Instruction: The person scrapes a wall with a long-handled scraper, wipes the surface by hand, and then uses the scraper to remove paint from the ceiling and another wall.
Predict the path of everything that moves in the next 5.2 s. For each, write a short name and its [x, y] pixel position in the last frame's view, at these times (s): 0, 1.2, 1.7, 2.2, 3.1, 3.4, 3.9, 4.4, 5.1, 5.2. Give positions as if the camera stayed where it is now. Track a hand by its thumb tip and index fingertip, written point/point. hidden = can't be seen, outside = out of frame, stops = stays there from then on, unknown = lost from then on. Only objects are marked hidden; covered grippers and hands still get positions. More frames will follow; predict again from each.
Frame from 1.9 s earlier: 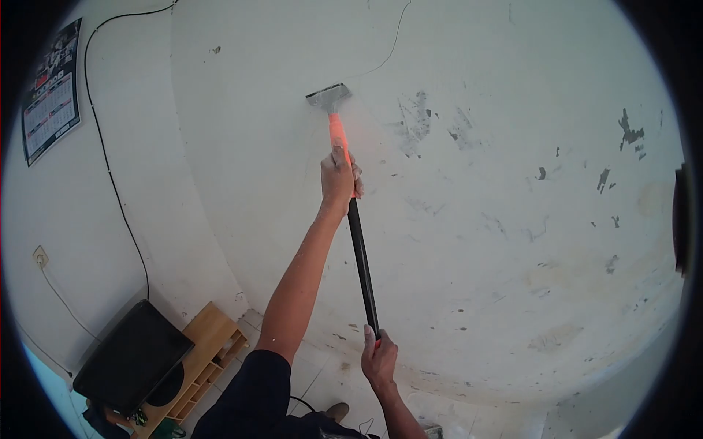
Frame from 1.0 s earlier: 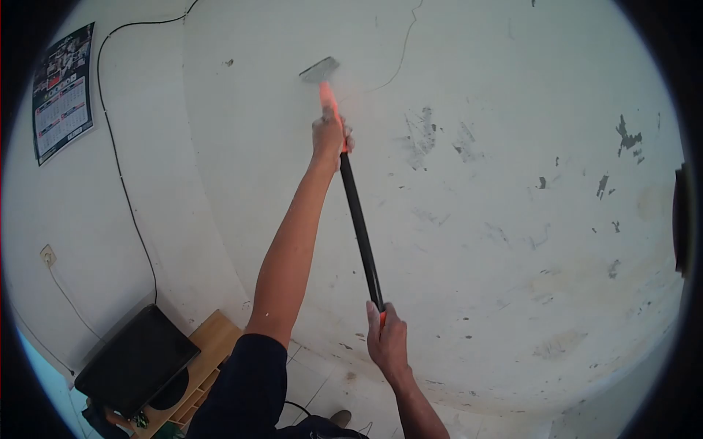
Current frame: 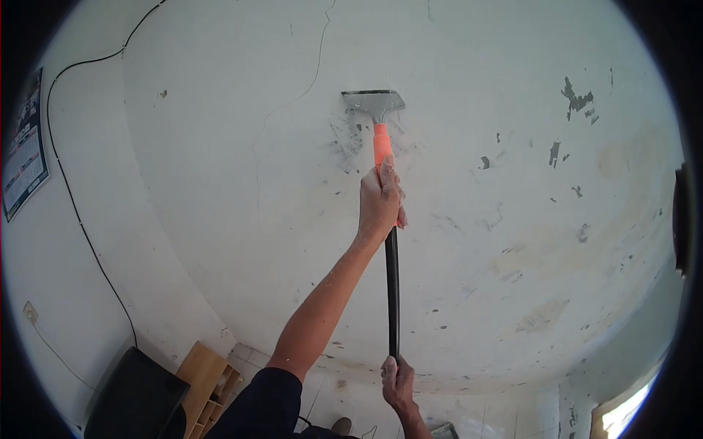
long-handled orange and black scraper: [391, 239] [405, 273] [407, 242] [407, 257] [396, 260] [393, 242] [423, 269] [439, 268] [456, 232] [452, 233]
left hand: [387, 159]/[396, 187] [413, 200]/[416, 225] [416, 164]/[418, 193] [414, 173]/[416, 200] [398, 177]/[402, 203] [393, 157]/[399, 187] [434, 180]/[434, 208] [461, 182]/[456, 212] [473, 136]/[471, 168] [473, 131]/[471, 162]
right hand: [388, 359]/[383, 370] [389, 371]/[382, 380] [389, 356]/[382, 369] [394, 362]/[387, 373] [390, 361]/[385, 376] [390, 357]/[386, 372] [407, 373]/[396, 389] [410, 377]/[394, 394] [421, 360]/[404, 378] [417, 362]/[401, 381]

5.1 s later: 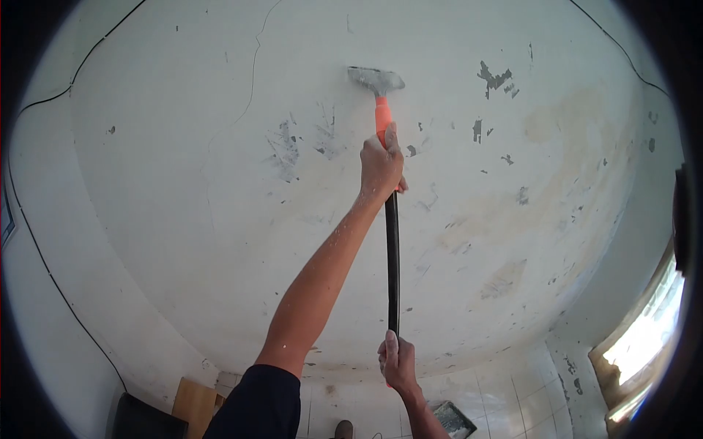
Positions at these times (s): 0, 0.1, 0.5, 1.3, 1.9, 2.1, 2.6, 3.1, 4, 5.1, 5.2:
long-handled orange and black scraper: [392, 214] [388, 216] [396, 202] [402, 221] [407, 211] [413, 178] [426, 310] [462, 409] [403, 433] outside outside
left hand: [393, 129]/[396, 157] [392, 125]/[395, 151] [398, 111]/[398, 140] [404, 137]/[404, 165] [408, 114]/[409, 145] [409, 77]/[410, 109] [430, 256]/[426, 270] [394, 397]/[388, 391] [370, 426]/[372, 413] [302, 378]/[297, 361] [314, 337]/[311, 315]
right hand: [391, 336]/[381, 357] [388, 338]/[379, 360] [395, 327]/[387, 349] [401, 334]/[392, 358] [409, 329]/[400, 355] [418, 303]/[410, 334] [425, 393]/[419, 410] outside outside outside outside

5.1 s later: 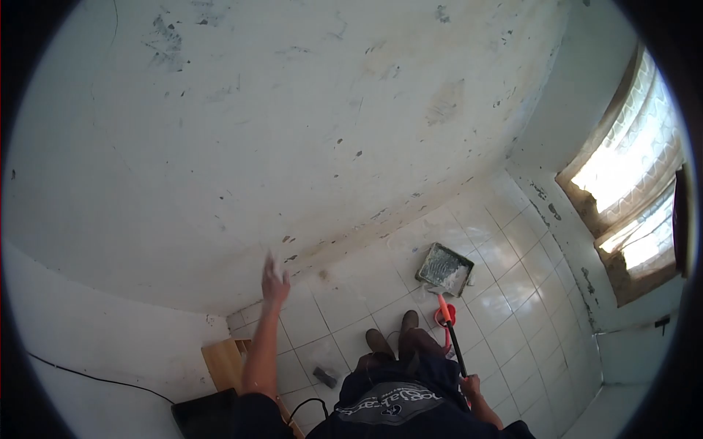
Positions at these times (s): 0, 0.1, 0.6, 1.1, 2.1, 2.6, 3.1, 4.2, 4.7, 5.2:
long-handled orange and black scraper: [450, 327] [452, 329] [462, 341] [476, 325] [478, 322] [486, 322] [487, 289] [472, 312] [477, 316] [488, 300]
left hand: [288, 272]/[274, 256] [276, 219]/[261, 197] [330, 92]/[328, 65] [361, 151]/[372, 129] [374, 147]/[387, 130] [305, 131]/[317, 109] [335, 168]/[351, 147] outside [350, 64]/[355, 32] [344, 42]/[346, 9]
right hand: [457, 378]/[461, 384] [455, 383]/[460, 388] [448, 395]/[449, 397] [460, 376]/[460, 386] [468, 369]/[469, 380] [476, 365]/[476, 374] [479, 342]/[478, 352] [443, 357]/[440, 366] [451, 358]/[446, 367] [456, 346]/[452, 350]

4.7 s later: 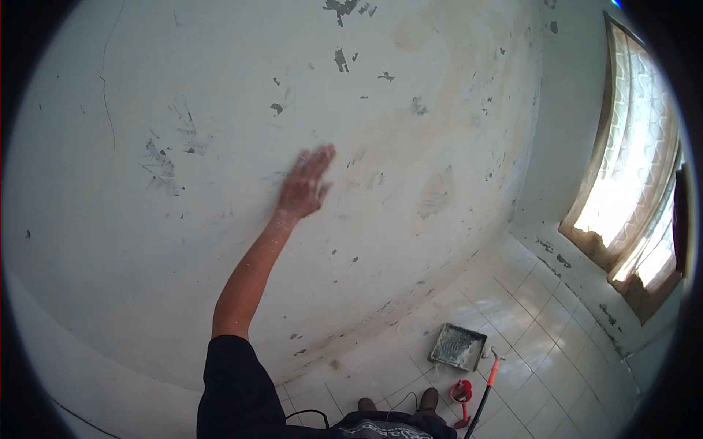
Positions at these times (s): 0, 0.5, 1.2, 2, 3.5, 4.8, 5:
long-handled orange and black scraper: [487, 392] [497, 375] [413, 183] [307, 243] [313, 233] [330, 193] [338, 138]
left hand: [332, 185]/[332, 152] [323, 165]/[319, 131] [368, 326]/[373, 307] [287, 377]/[305, 378] [321, 351]/[325, 362] [339, 321]/[341, 332] [341, 284]/[342, 299]
right hand: [463, 434]/outside [466, 423]/[464, 427] [406, 316]/[399, 309] [310, 195]/[321, 176] [305, 192]/[325, 162] [323, 139]/[342, 114] [335, 83]/[354, 64]

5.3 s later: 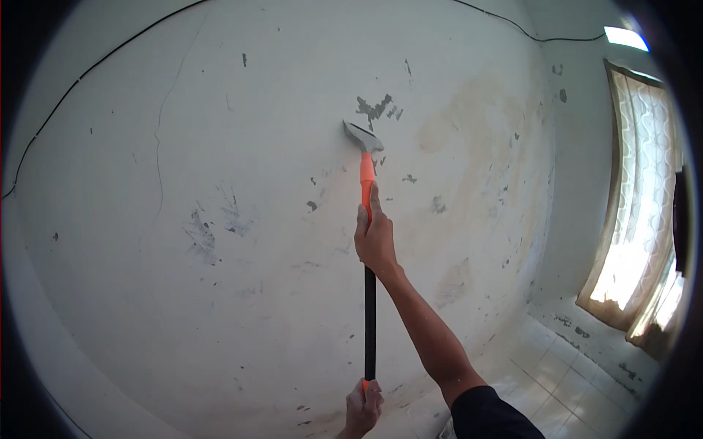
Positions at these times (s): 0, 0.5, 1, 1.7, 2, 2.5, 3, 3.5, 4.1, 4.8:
long-handled orange and black scraper: [369, 263] [379, 217] [392, 181] [395, 195] [385, 206] [381, 218] [361, 229] [359, 120] [370, 216] [357, 198]
left hand: [373, 380]/[378, 392] [403, 343]/[416, 350] [431, 309]/[445, 322] [443, 312]/[455, 327] [421, 317]/[432, 328] [411, 332]/[427, 330] [386, 344]/[409, 345] [386, 206]/[415, 219] [402, 325]/[420, 335] [377, 306]/[397, 321]
right hand: [362, 209]/[379, 188] [359, 153]/[371, 128] [358, 112]/[367, 86] [354, 128]/[362, 106] [353, 146]/[362, 121] [348, 148]/[357, 121] [328, 152]/[340, 128] [311, 47]/[321, 41] [335, 145]/[344, 121] [329, 121]/[340, 98]

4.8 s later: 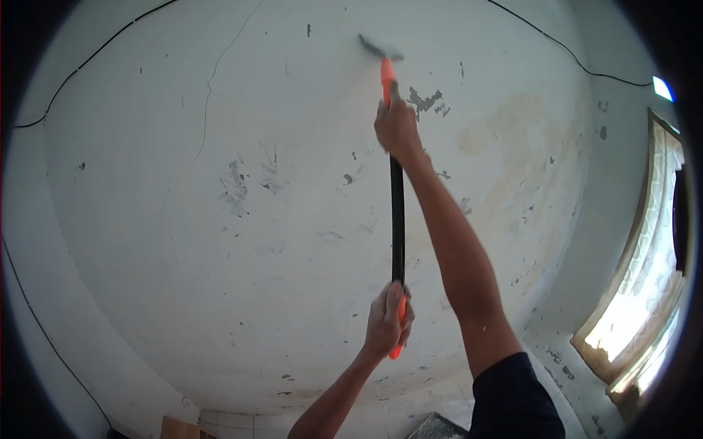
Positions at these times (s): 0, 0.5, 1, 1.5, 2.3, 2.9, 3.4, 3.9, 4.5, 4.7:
long-handled orange and black scraper: [397, 178] [417, 144] [427, 112] [433, 158] [443, 107] [445, 149] [468, 88] [459, 170] [475, 147] [478, 132]
left hand: [394, 283]/[408, 302] [413, 238]/[426, 261] [432, 191]/[445, 216] [428, 251]/[437, 274] [442, 173]/[450, 199] [438, 230]/[445, 255] [469, 137]/[475, 163] [451, 255]/[456, 277] [475, 222]/[478, 243] [480, 198]/[484, 220]
right hand: [383, 102]/[396, 84] [402, 66]/[417, 61] [406, 36]/[419, 31] [423, 83]/[436, 76] [430, 36]/[437, 39] [437, 75]/[449, 70] [453, 28]/[460, 25] [453, 98]/[462, 93] [465, 82]/[475, 77] [465, 66]/[473, 66]

